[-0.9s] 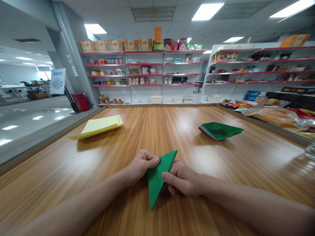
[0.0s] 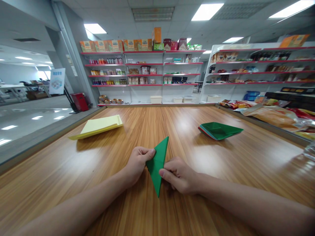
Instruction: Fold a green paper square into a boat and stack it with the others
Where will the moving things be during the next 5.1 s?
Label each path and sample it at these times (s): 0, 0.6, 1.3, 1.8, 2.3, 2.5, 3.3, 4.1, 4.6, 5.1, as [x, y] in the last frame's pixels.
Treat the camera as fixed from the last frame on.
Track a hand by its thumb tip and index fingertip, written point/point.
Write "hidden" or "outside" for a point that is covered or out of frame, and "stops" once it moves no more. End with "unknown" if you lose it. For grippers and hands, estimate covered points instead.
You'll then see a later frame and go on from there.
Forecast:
green folded origami paper: [157, 164] [153, 152] [156, 144] [154, 142] [155, 143] [161, 149] [157, 178] [154, 187] [155, 182] [155, 179]
left hand: [158, 150]/[151, 165] [151, 143]/[146, 157] [159, 151]/[159, 163] [158, 149]/[156, 161] [152, 145]/[153, 151] [155, 148]/[154, 152] [158, 146]/[153, 165] [166, 152]/[168, 182] [163, 153]/[161, 169] [161, 149]/[161, 167]
right hand: [160, 176]/[168, 188] [159, 178]/[164, 191] [170, 142]/[175, 155] [171, 143]/[173, 158] [163, 157]/[168, 170] [162, 156]/[172, 170] [156, 168]/[167, 185] [163, 157]/[169, 182] [164, 151]/[171, 167] [162, 157]/[166, 170]

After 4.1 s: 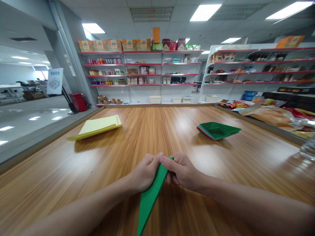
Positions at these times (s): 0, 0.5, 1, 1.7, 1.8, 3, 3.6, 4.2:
green folded origami paper: [153, 187] [154, 183] [154, 179] [156, 181] [156, 180] [154, 173] [153, 170] [150, 155]
left hand: [165, 152]/[167, 182] [162, 154]/[160, 169] [160, 149]/[160, 167] [162, 151]/[160, 168] [160, 149]/[156, 166] [155, 144]/[150, 160] [152, 142]/[148, 159] [147, 138]/[147, 151]
right hand: [162, 158]/[168, 182] [163, 151]/[170, 167] [161, 157]/[164, 171] [160, 168]/[168, 184] [158, 171]/[165, 190] [154, 191]/[161, 210] [155, 202]/[162, 214] [158, 182]/[167, 196]

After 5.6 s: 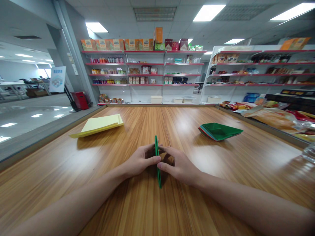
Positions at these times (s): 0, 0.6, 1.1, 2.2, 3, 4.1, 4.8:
green folded origami paper: [158, 161] [158, 161] [160, 156] [160, 150] [161, 149] [164, 152] [165, 149]
left hand: [162, 159]/[166, 147] [156, 162]/[165, 145] [156, 153]/[152, 131] [165, 164]/[157, 154] [166, 161]/[157, 149] [169, 171]/[162, 159] [170, 164]/[161, 152]
right hand: [159, 165]/[156, 148] [163, 163]/[155, 151] [165, 154]/[162, 139] [161, 159]/[166, 157] [162, 156]/[170, 160] [163, 161]/[171, 159] [166, 152]/[171, 150]

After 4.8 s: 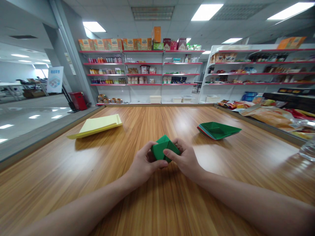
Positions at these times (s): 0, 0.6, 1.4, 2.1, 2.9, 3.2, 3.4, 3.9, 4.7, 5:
green folded origami paper: [164, 149] [163, 150] [164, 152] [160, 152] [153, 166] [152, 170] [152, 165] [157, 168] [154, 165] [153, 171]
left hand: [169, 163]/[160, 152] [168, 162]/[161, 145] [163, 156]/[166, 146] [157, 149]/[156, 153] [153, 142]/[147, 158] [152, 140]/[146, 159] [150, 139]/[145, 158] [152, 139]/[147, 158] [148, 138]/[145, 157] [151, 142]/[147, 160]
right hand: [165, 152]/[170, 150] [165, 147]/[164, 138] [167, 145]/[166, 146] [165, 150]/[167, 156] [155, 165]/[163, 179] [157, 168]/[161, 182] [154, 165]/[162, 187] [148, 187]/[155, 204] [153, 171]/[162, 185] [158, 169]/[167, 188]

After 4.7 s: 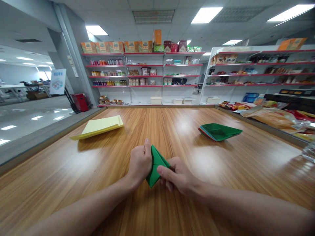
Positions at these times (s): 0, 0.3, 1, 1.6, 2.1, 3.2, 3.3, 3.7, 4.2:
green folded origami paper: [156, 166] [155, 172] [154, 178] [154, 183] [155, 183] [151, 179] [151, 185] [152, 188] [157, 167]
left hand: [150, 139]/[147, 158] [153, 143]/[149, 161] [159, 146]/[149, 162] [160, 148]/[151, 166] [160, 148]/[150, 166] [154, 142]/[149, 160] [159, 146]/[152, 164] [161, 148]/[153, 167] [155, 139]/[155, 156]
right hand: [155, 172]/[164, 186] [160, 170]/[169, 188] [154, 179]/[171, 199] [156, 191]/[172, 204] [161, 201]/[170, 216] [154, 175]/[164, 192] [155, 180]/[166, 200] [156, 184]/[168, 202] [161, 166]/[171, 186]

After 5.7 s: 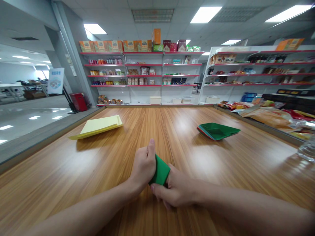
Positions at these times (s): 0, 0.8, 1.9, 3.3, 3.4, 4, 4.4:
green folded origami paper: [159, 171] [158, 181] [158, 197] [152, 167] [150, 168] [155, 187] [159, 193]
left hand: [156, 139]/[151, 158] [161, 147]/[156, 163] [168, 148]/[160, 168] [151, 138]/[146, 157] [151, 139]/[145, 157] [159, 146]/[155, 166] [163, 151]/[155, 171]
right hand: [155, 193]/[159, 197] [154, 202]/[164, 214] [152, 220]/[171, 218] [157, 159]/[167, 176] [154, 169]/[166, 183] [159, 199]/[167, 218] [157, 184]/[177, 192]

